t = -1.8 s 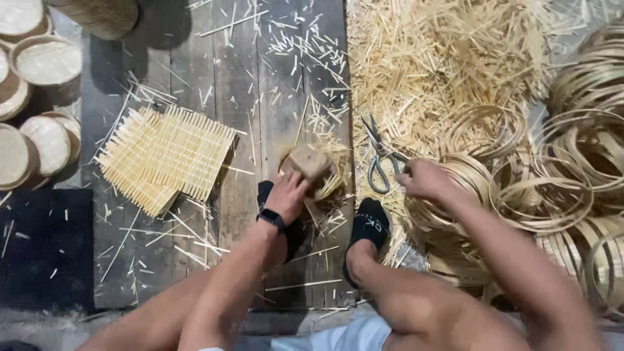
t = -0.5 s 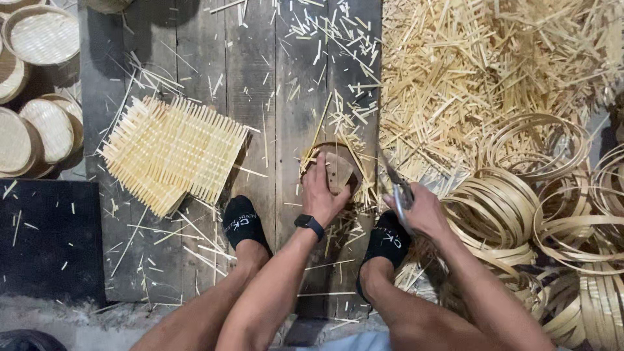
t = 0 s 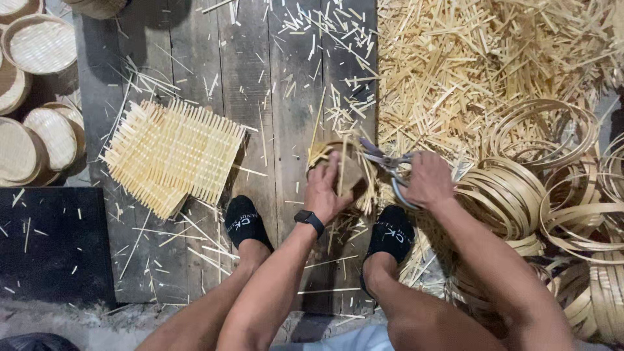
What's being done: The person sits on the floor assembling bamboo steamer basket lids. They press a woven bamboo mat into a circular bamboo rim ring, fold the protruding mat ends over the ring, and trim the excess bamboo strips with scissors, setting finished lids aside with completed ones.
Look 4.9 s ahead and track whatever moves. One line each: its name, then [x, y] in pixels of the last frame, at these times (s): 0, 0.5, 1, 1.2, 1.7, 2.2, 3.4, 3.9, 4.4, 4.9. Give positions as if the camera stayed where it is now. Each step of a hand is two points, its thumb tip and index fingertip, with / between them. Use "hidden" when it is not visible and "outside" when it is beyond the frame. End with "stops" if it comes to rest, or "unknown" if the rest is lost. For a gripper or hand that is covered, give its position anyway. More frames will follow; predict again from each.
metal scissors: [388, 164] [380, 163] [384, 167] [380, 169] [379, 168] [394, 172] [378, 166] [372, 165] [388, 161] [401, 162]
round wooden mold with block handle: [341, 171] [336, 175] [340, 179] [339, 179] [335, 176] [335, 175] [330, 175] [335, 178] stops
round woven bamboo lid: [340, 170] [336, 174] [338, 178] [337, 178] [334, 176] [333, 175] [329, 173] [334, 177] stops
left hand: [349, 196]/[334, 152] [341, 200]/[337, 151] [346, 200]/[329, 156] [343, 205]/[335, 156] [350, 195]/[323, 154] [347, 194]/[323, 153] [344, 194]/[307, 158] [341, 203]/[330, 155] [339, 210]/[344, 164] [344, 193]/[314, 161]
right hand: [400, 178]/[414, 168] [402, 175]/[409, 172] [396, 174]/[408, 164] [393, 177]/[407, 170] [386, 186]/[405, 166] [404, 187]/[416, 187] [388, 177]/[402, 165] [389, 177]/[403, 166] [396, 171]/[404, 166] [399, 178]/[415, 182]

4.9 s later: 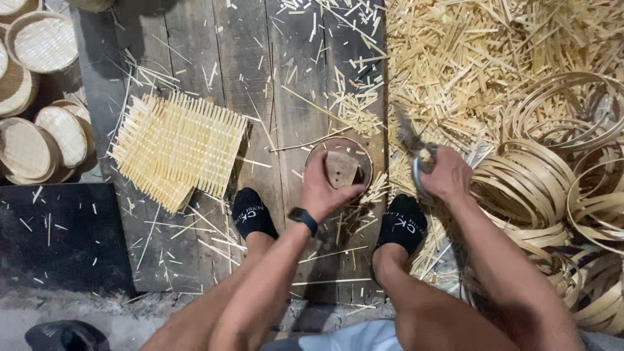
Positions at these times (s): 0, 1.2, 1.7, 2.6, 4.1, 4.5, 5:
metal scissors: [414, 146] [423, 132] stops
round wooden mold with block handle: [340, 168] [359, 177] [349, 176] [347, 167] [347, 155] [333, 156] hidden
round woven bamboo lid: [339, 168] [360, 176] [350, 178] [339, 169] hidden hidden hidden
woven bamboo mat: [203, 144] [203, 144] [203, 144] [203, 144] [203, 144] [188, 123] [326, 155]
left hand: [352, 182]/[320, 148] [350, 144]/[344, 138] [326, 173]/[321, 170] [329, 181]/[326, 176] [317, 144]/[317, 142] [218, 150]/[198, 127] [319, 213]/[329, 190]
right hand: [412, 163]/[430, 166] [378, 166]/[384, 167] [381, 178]/[384, 174] [379, 175]/[377, 179] [379, 153]/[367, 156] [363, 165]/[363, 164] [371, 153]/[377, 157]

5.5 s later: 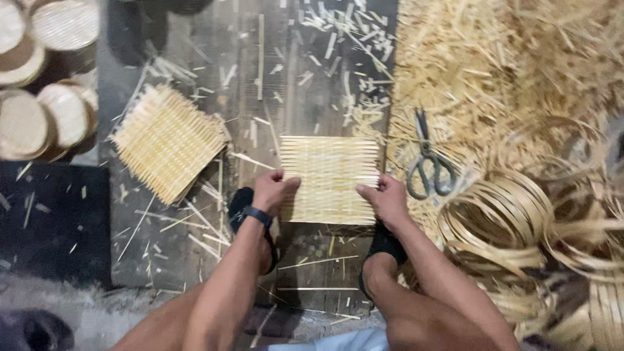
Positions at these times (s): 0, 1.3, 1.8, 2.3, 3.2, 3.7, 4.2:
bamboo rim ring: hidden [454, 204] [400, 245] [352, 160] [336, 176] [332, 172] [337, 168]
left hand: [297, 178]/[295, 176] [444, 163]/[453, 157] [368, 133]/[362, 187] [276, 123]/[297, 123] [302, 158]/[299, 154] [299, 163]/[294, 158] [305, 158]/[301, 155]
right hand: [359, 188]/[362, 182] [439, 197]/[469, 173] [379, 195]/[377, 183] [405, 121]/[389, 132] [368, 168]/[372, 162] [364, 166]/[370, 160] [368, 159]/[373, 153]

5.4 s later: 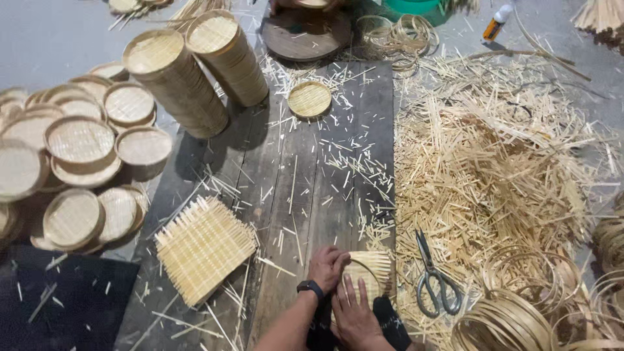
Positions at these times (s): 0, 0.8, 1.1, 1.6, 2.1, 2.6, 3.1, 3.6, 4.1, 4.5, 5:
metal scissors: [431, 274] [431, 274] [431, 274] [422, 272] [422, 294] [418, 326] [404, 298] [397, 288] stops
round wooden mold with block handle: hidden hidden [362, 276] [345, 293] [358, 285] [356, 281] [360, 285] [358, 287] [357, 290] [356, 291] [357, 295]
woven bamboo mat: [363, 283] [352, 298] [367, 275] [359, 298] [369, 281] [362, 278] [367, 281] [364, 282] [363, 285] stops
bamboo rim ring: [356, 288] [347, 296] [359, 267] [345, 293] [358, 285] [356, 281] [360, 285] [357, 287] [356, 289] stops
left hand: [345, 256]/[344, 256] [347, 257]/[342, 263] [352, 273]/[343, 259] [356, 314]/[341, 280] [363, 303]/[363, 265] [377, 292]/[343, 265] [382, 293]/[354, 266] [372, 305]/[361, 268] [377, 308]/[351, 266] [364, 314]/[357, 268] [375, 311]/[350, 270]
right hand: [330, 326]/[335, 291] [354, 256]/[354, 259] [436, 267]/[449, 266] [416, 295]/[437, 281] [410, 313]/[417, 308] [409, 339]/[426, 340] [408, 314]/[426, 312] [414, 303]/[425, 302] [413, 297]/[423, 292] [414, 299]/[425, 296] [406, 305]/[421, 289]

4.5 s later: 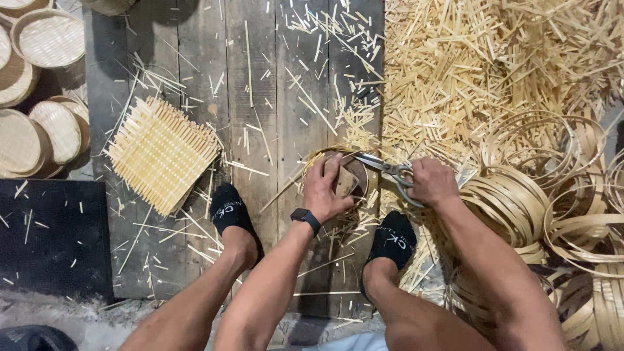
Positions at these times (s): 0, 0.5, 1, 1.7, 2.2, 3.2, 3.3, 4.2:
metal scissors: [389, 170] [389, 170] [388, 173] [380, 168] [389, 172] [420, 148] [431, 146] [414, 155]
round wooden mold with block handle: [339, 178] [340, 183] [343, 182] [343, 182] [341, 182] [339, 184] [342, 184] [351, 196]
woven bamboo mat: [337, 176] [339, 179] [341, 179] [343, 181] [341, 182] [339, 184] [342, 184] [352, 194]
bamboo rim ring: [337, 178] [339, 182] [341, 181] [343, 182] [341, 182] [339, 184] [342, 184] [352, 194]
left hand: [350, 200]/[340, 154] [360, 197]/[331, 158] [347, 204]/[336, 159] [356, 205]/[355, 169] [351, 211]/[352, 167] [355, 204]/[348, 170] [352, 193]/[330, 164] [333, 161]/[328, 157]
right hand: [407, 178]/[419, 174] [397, 185]/[415, 168] [405, 178]/[413, 174] [416, 178]/[416, 172] [408, 182]/[412, 176] [417, 172]/[441, 164] [414, 169]/[450, 163] [376, 190]/[381, 199]

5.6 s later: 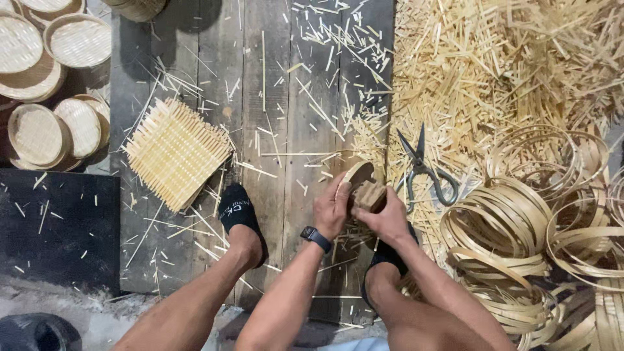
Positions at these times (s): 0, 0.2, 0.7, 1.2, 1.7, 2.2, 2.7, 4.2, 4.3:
round wooden mold with block handle: [365, 190] [379, 202] [385, 203] [345, 180] [344, 179] [338, 180] hidden hidden hidden
woven bamboo mat: [353, 177] [332, 197] outside stops
bamboo rim ring: [353, 177] [332, 195] outside stops
woven bamboo mat: [177, 153] [177, 153] [177, 153] [177, 153] [180, 136] [261, 126] [336, 180] [342, 194] [342, 194]
woven bamboo mat: hidden hidden hidden hidden hidden [213, 140] [227, 143] stops
bamboo rim ring: hidden hidden hidden hidden hidden hidden hidden [571, 199] [528, 264]
left hand: [346, 187]/[345, 176] [312, 181]/[313, 184] [324, 146]/[330, 149] [272, 165]/[265, 153] [209, 153]/[211, 151] [281, 178]/[282, 163] [305, 181]/[299, 174] [385, 196]/[387, 181] [441, 202]/[447, 181]
right hand: [354, 210]/[371, 191] [383, 211]/[384, 197] [394, 208]/[389, 192] [361, 193]/[362, 193] [365, 196]/[362, 209] [387, 186]/[375, 186] [368, 183]/[376, 183] [605, 219]/[615, 216] [506, 227]/[513, 214]

